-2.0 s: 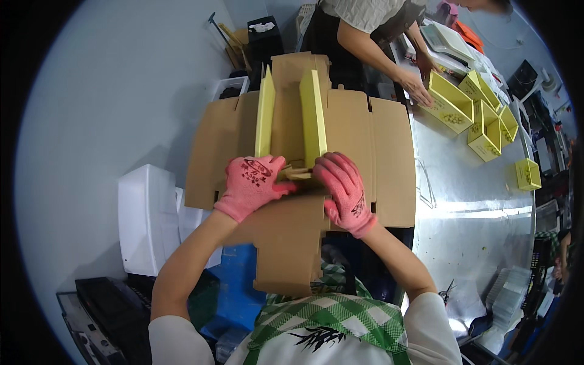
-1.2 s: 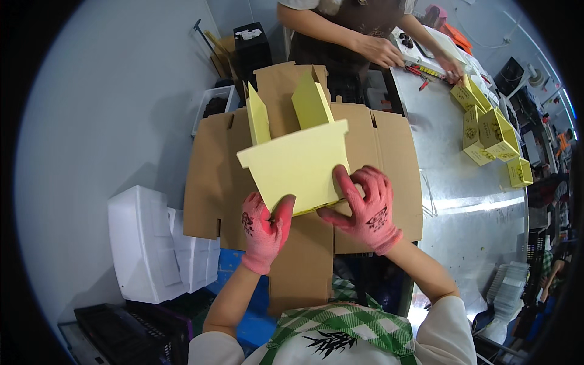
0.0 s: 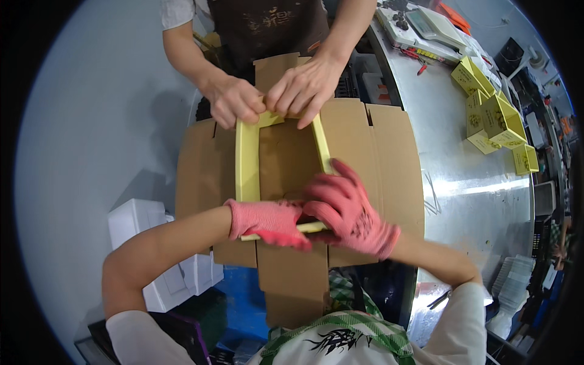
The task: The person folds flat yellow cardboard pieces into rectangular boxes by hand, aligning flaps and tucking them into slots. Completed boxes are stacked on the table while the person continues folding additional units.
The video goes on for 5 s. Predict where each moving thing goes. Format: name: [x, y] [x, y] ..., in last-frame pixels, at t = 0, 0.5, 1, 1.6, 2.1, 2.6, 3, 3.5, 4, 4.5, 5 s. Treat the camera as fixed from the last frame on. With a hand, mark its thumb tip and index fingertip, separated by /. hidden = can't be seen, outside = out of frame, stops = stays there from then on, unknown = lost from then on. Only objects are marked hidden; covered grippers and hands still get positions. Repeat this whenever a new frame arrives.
yellow cardboard box: [283, 172] [277, 192] [279, 199] [288, 193] [285, 179] [302, 173] [316, 186] [325, 193] [325, 180] [293, 168] [278, 161]
left hand: [312, 252]/[319, 232] [297, 273]/[327, 241] [308, 279]/[325, 239] [301, 268]/[326, 246] [293, 261]/[302, 240] [290, 250]/[269, 209] [215, 226]/[239, 188] [230, 232]/[252, 198] [210, 204]/[228, 179] [280, 240]/[255, 207] [266, 218]/[252, 223]
right hand: [312, 235]/[303, 199] [319, 234]/[332, 187] [327, 238]/[335, 195] [323, 250]/[336, 190] [339, 190]/[356, 150] [278, 259]/[283, 198] [284, 260]/[269, 230] [301, 262]/[268, 241] [288, 252]/[275, 237] [300, 241]/[280, 229] [328, 164]/[334, 138]

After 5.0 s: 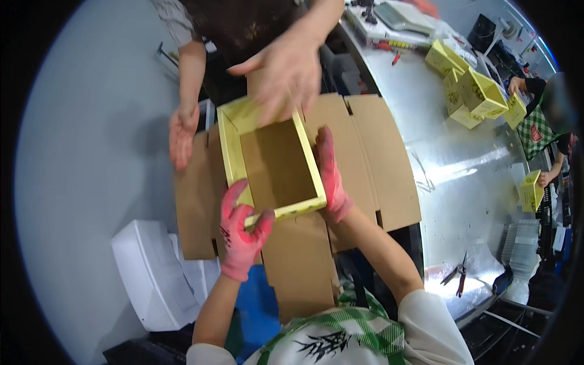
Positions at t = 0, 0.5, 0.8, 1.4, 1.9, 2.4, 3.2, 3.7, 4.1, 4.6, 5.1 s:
yellow cardboard box: [271, 162] [471, 148] stops
yellow cardboard box: [347, 169] [347, 169] [289, 185] [290, 197] [292, 188] [287, 185] [293, 173] [292, 164] [298, 170] [292, 169] [283, 160]
left hand: [266, 214]/[253, 219] [185, 227]/[164, 222] [194, 223]/[183, 222] [244, 226]/[230, 210] [253, 225]/[213, 214] [294, 227]/[291, 198] [294, 226]/[295, 192] [308, 228]/[291, 213] [293, 221]/[286, 194] [284, 209]/[271, 186] [320, 233]/[315, 220]
right hand: [316, 155]/[318, 132] [413, 178]/[431, 168] [402, 195]/[413, 185] [376, 201]/[383, 171] [355, 206]/[381, 177] [317, 191]/[316, 160] [317, 217]/[340, 201] [368, 269]/[345, 271] [340, 210]/[338, 194] [334, 216]/[316, 174] [320, 222]/[312, 203]

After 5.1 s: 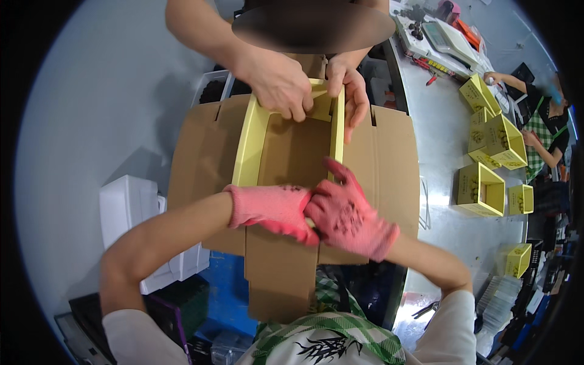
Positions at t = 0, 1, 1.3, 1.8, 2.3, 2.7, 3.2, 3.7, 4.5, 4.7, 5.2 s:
yellow cardboard box: [292, 155] [275, 184] [276, 177] [284, 171] [284, 178] [300, 167] [311, 187] [321, 188] [294, 168] [479, 118] [479, 118]
yellow cardboard box: [214, 164] [214, 164] [214, 164] [214, 164] [214, 164] [214, 164] [214, 164] [214, 164] [214, 164] [214, 164] [290, 186]
left hand: [312, 244]/[310, 227] [325, 247]/[333, 225] [323, 249]/[325, 215] [286, 249]/[284, 230] [281, 247]/[281, 237] [267, 243]/[274, 226] [224, 218]/[237, 179] [230, 217]/[239, 181] [233, 186]/[223, 160] [194, 176]/[167, 164] [181, 195]/[159, 189]
right hand: [315, 229]/[311, 208] [308, 224]/[324, 183] [310, 233]/[328, 191] [334, 236]/[349, 183] [364, 170]/[357, 141] [298, 272]/[284, 218] [286, 281]/[265, 246] [293, 277]/[261, 247] [348, 184]/[361, 161] [401, 199]/[420, 187] [409, 215]/[427, 204]

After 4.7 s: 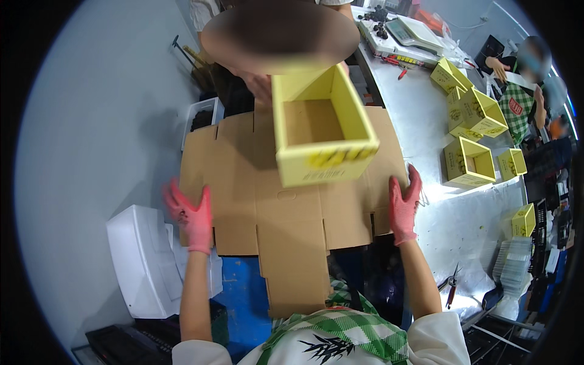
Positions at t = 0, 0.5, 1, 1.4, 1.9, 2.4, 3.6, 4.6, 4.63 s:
yellow cardboard box: [290, 196] [290, 186] [294, 190] [294, 186] [295, 186] [296, 188] [303, 207] [303, 165] [304, 165]
left hand: [203, 189]/[176, 182] [191, 210]/[169, 209] [191, 214]/[176, 213] [259, 221]/[250, 209] [256, 220]/[219, 202] [226, 210]/[204, 180] [258, 288]/[265, 253] [296, 216]/[294, 219] [296, 215]/[295, 219]
right hand: [390, 179]/[406, 167] [400, 192]/[415, 181] [371, 200]/[372, 173] [349, 211]/[349, 186] [361, 215]/[382, 184] [360, 216]/[382, 184] [377, 248]/[359, 230] [359, 262]/[336, 262] [357, 266]/[335, 266]

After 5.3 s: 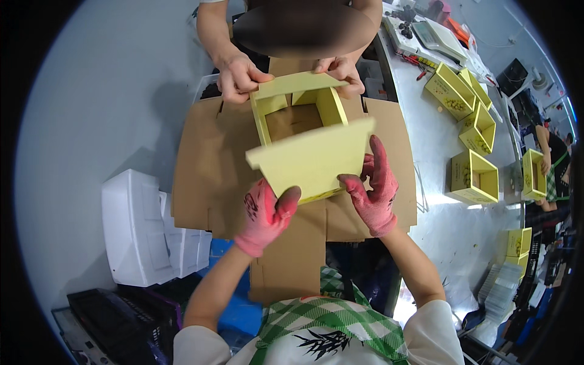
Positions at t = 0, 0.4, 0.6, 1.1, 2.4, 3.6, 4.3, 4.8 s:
yellow cardboard box: [306, 141] [304, 141] [308, 138] [299, 155] [317, 155] [468, 133] stops
yellow cardboard box: [228, 164] [228, 164] [228, 164] [228, 164] [228, 164] [228, 164] [281, 180] [282, 175]
left hand: [283, 197]/[283, 169] [307, 189]/[286, 155] [298, 204]/[285, 172] [320, 228]/[326, 204] [274, 227]/[258, 184] [188, 181]/[159, 174] [218, 205]/[206, 189] [235, 206]/[208, 195]
right hand: [339, 178]/[361, 142] [340, 200]/[325, 151] [337, 201]/[328, 173] [336, 202]/[347, 172] [318, 227]/[310, 198] [407, 189]/[430, 173] [379, 203]/[397, 186] [341, 206]/[376, 181]

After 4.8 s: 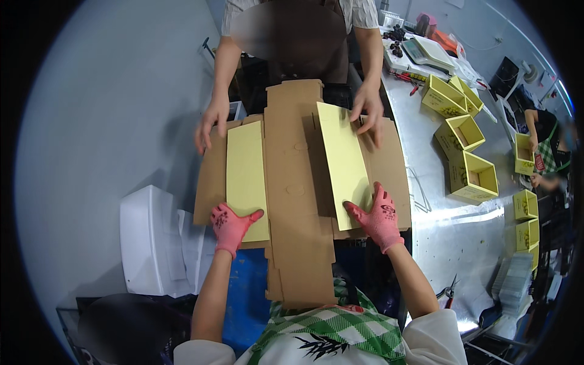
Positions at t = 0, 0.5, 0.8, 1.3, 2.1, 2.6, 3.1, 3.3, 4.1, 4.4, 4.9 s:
yellow cardboard box: [296, 182] [305, 176] [304, 178] [314, 155] [319, 152] [314, 151] [313, 145] [314, 145] [326, 146] [328, 147] [303, 133]
left hand: [254, 214]/[229, 205] [296, 216]/[295, 188] [266, 258]/[283, 225] [304, 205]/[306, 181] [308, 204]/[299, 190] [295, 193]/[289, 167] [309, 207]/[303, 175] [310, 210]/[309, 186] [319, 222]/[339, 210] [323, 218]/[345, 211] [293, 216]/[297, 186]
right hand: [349, 206]/[377, 184] [343, 194]/[350, 169] [364, 230]/[341, 215] [329, 208]/[346, 192] [354, 250]/[335, 243] [343, 179]/[359, 150] [348, 201]/[333, 173] [346, 200]/[340, 187] [334, 208]/[348, 166] [336, 205]/[348, 164] [323, 220]/[317, 191]

